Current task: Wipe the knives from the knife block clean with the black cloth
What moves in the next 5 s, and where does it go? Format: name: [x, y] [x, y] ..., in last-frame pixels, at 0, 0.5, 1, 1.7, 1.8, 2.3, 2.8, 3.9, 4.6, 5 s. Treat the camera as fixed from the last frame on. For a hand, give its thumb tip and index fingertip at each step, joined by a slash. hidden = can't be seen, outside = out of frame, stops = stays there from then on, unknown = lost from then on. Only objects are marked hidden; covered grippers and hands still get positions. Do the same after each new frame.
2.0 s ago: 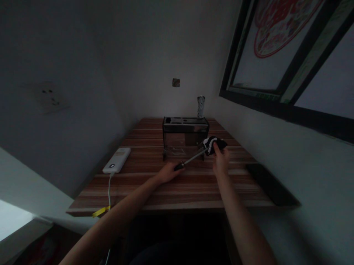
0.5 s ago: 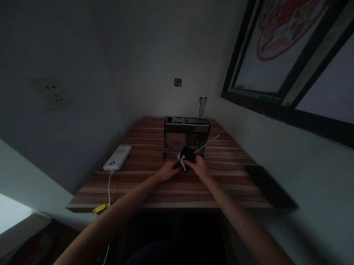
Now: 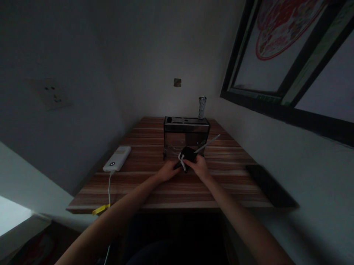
long black-handled knife: [196, 152] [197, 151] [196, 156] [196, 159] [196, 158] [196, 152] [196, 152] [196, 156] [197, 158] [195, 154]
black cloth with white trim: [187, 157] [193, 153] [213, 146] [224, 145] [221, 145] [194, 153] [186, 158] [214, 146] [221, 145] [206, 148]
right hand: [184, 161]/[185, 157] [190, 155]/[191, 151] [213, 145]/[213, 143] [226, 144]/[226, 141] [223, 144]/[223, 141] [192, 155]/[193, 151] [183, 162]/[185, 157] [214, 145]/[215, 143] [222, 144]/[223, 141] [206, 147]/[206, 145]

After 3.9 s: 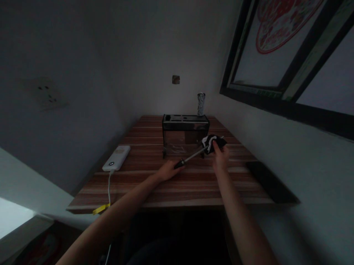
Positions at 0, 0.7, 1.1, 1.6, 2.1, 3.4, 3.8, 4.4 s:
black cloth with white trim: [213, 144] [221, 142] [205, 146] [187, 155] [187, 155] [221, 144] [208, 145] [188, 155]
right hand: [213, 142]/[214, 140] [222, 141]/[222, 138] [205, 145]/[205, 143] [184, 158]/[186, 152] [184, 159]/[185, 153] [224, 142]/[224, 139] [210, 144]/[210, 141] [185, 158]/[187, 152]

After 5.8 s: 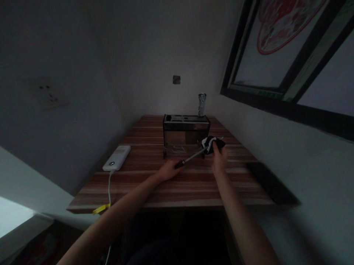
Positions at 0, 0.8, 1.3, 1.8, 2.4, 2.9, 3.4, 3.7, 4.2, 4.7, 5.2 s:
black cloth with white trim: [212, 144] [216, 143] [189, 154] [187, 155] [202, 148] [222, 143] [220, 144] [203, 148] [187, 156] [194, 152] [214, 145]
right hand: [214, 143]/[214, 140] [218, 142]/[218, 140] [187, 158]/[188, 153] [185, 159]/[186, 154] [201, 147]/[201, 144] [224, 142]/[225, 139] [221, 142]/[222, 139] [202, 148]/[203, 144] [183, 161]/[186, 154] [192, 153]/[192, 150] [214, 143]/[215, 141]

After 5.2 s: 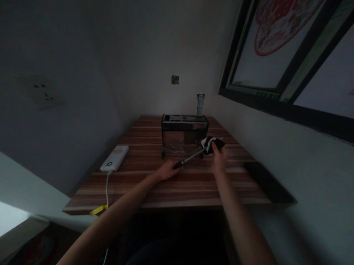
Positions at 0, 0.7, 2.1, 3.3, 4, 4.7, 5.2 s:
black cloth with white trim: [212, 145] [228, 145] [220, 142] [217, 144] [215, 140] [206, 144] [191, 154]
left hand: [183, 168]/[182, 169] [179, 168]/[179, 168] [178, 163]/[177, 161] stops
right hand: [213, 143]/[213, 141] [230, 143]/[231, 143] [227, 141]/[223, 141] [220, 142]/[219, 140] [218, 137]/[216, 135] [210, 142]/[207, 141] [190, 154]/[190, 150]

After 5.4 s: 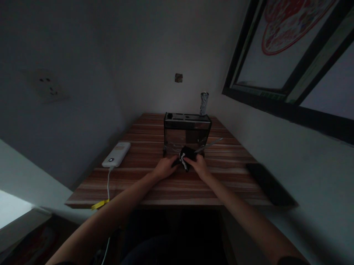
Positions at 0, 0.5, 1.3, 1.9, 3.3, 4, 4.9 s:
black cloth with white trim: [188, 157] [187, 156] [201, 149] [218, 142] [192, 153] [189, 155] [213, 144]
right hand: [184, 159]/[185, 155] [185, 158]/[185, 154] [201, 146]/[201, 143] [222, 139]/[221, 137] [190, 154]/[191, 150] [185, 158]/[187, 152] [214, 142]/[215, 140]

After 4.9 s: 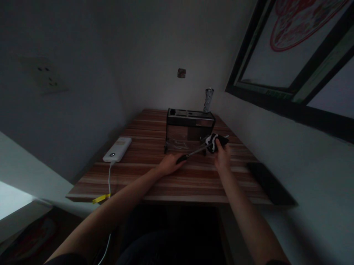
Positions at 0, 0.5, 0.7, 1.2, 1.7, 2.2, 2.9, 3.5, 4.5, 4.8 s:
black cloth with white trim: [216, 142] [224, 141] [222, 142] [198, 149] [192, 152] [195, 150] [223, 142] [221, 142] [191, 152] [191, 151]
right hand: [217, 140]/[217, 138] [228, 139]/[227, 137] [224, 139]/[224, 137] [196, 149]/[198, 145] [188, 154]/[191, 148] [192, 150]/[194, 146] [225, 139]/[225, 137] [223, 140]/[223, 137] [189, 153]/[189, 149] [190, 152]/[189, 148]

